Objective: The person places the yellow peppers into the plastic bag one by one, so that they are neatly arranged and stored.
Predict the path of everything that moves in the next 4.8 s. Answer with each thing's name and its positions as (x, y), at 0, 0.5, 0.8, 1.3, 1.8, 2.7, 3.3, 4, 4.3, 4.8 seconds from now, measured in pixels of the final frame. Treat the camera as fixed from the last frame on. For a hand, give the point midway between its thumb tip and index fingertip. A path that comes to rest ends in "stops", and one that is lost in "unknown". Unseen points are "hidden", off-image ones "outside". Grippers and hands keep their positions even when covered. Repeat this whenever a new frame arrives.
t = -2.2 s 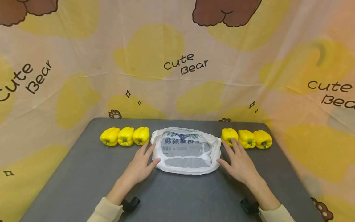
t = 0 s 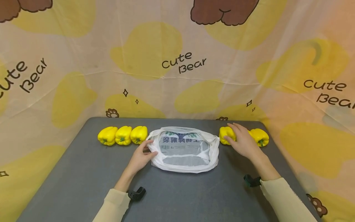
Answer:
yellow bell pepper: (227, 135) (227, 136) (227, 136) (226, 135) (223, 133) (222, 133) (224, 127) (209, 124) (200, 125) (186, 128)
right hand: (225, 131) (224, 131) (223, 134) (222, 134) (220, 135) (217, 135) (222, 128) (206, 124) (197, 125) (182, 128)

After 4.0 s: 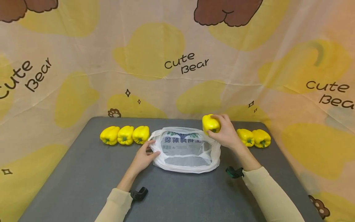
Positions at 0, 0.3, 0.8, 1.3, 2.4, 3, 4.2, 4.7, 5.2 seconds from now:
yellow bell pepper: (211, 124) (202, 125) (188, 129) (176, 134) (169, 138) stops
right hand: (208, 125) (199, 125) (184, 128) (173, 133) (165, 136) (173, 132) (217, 126) (232, 130) (243, 130)

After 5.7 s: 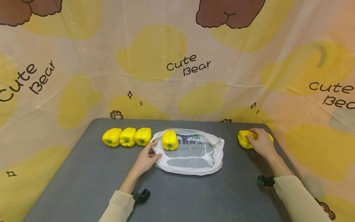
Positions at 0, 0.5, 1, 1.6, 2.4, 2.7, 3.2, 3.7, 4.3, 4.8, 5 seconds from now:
yellow bell pepper: (246, 139) (245, 139) (245, 139) (241, 136) (227, 132) (224, 131) (216, 127) (208, 127) (195, 132) (189, 137) (188, 138)
right hand: (246, 134) (242, 136) (241, 136) (239, 132) (227, 129) (223, 127) (215, 125) (207, 125) (193, 130) (187, 134) (185, 134)

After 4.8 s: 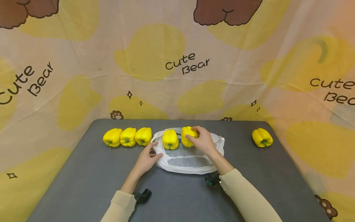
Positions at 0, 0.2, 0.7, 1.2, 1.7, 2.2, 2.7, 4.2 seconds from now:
right hand: (187, 133) (185, 133) (183, 134) (189, 134) (203, 130) (223, 130) (242, 128) (259, 134)

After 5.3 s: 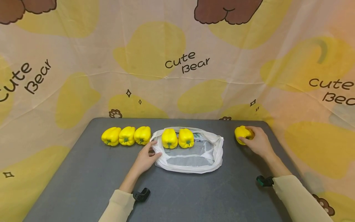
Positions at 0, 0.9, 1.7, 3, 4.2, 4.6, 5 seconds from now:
yellow bell pepper: (243, 135) (228, 128) (210, 130) (202, 138) stops
right hand: (241, 133) (226, 127) (208, 130) (199, 135) (215, 136) (218, 141) (214, 145)

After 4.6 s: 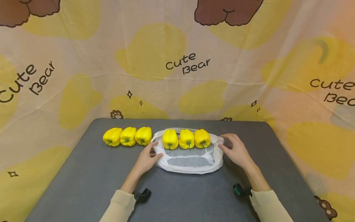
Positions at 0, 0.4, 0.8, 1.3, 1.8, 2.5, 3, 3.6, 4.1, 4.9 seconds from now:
left hand: (158, 149) (158, 149) (158, 148) (158, 148) (156, 148) (152, 145) (144, 133) (143, 131) (147, 133) (148, 132)
right hand: (218, 142) (214, 146) (214, 147) stops

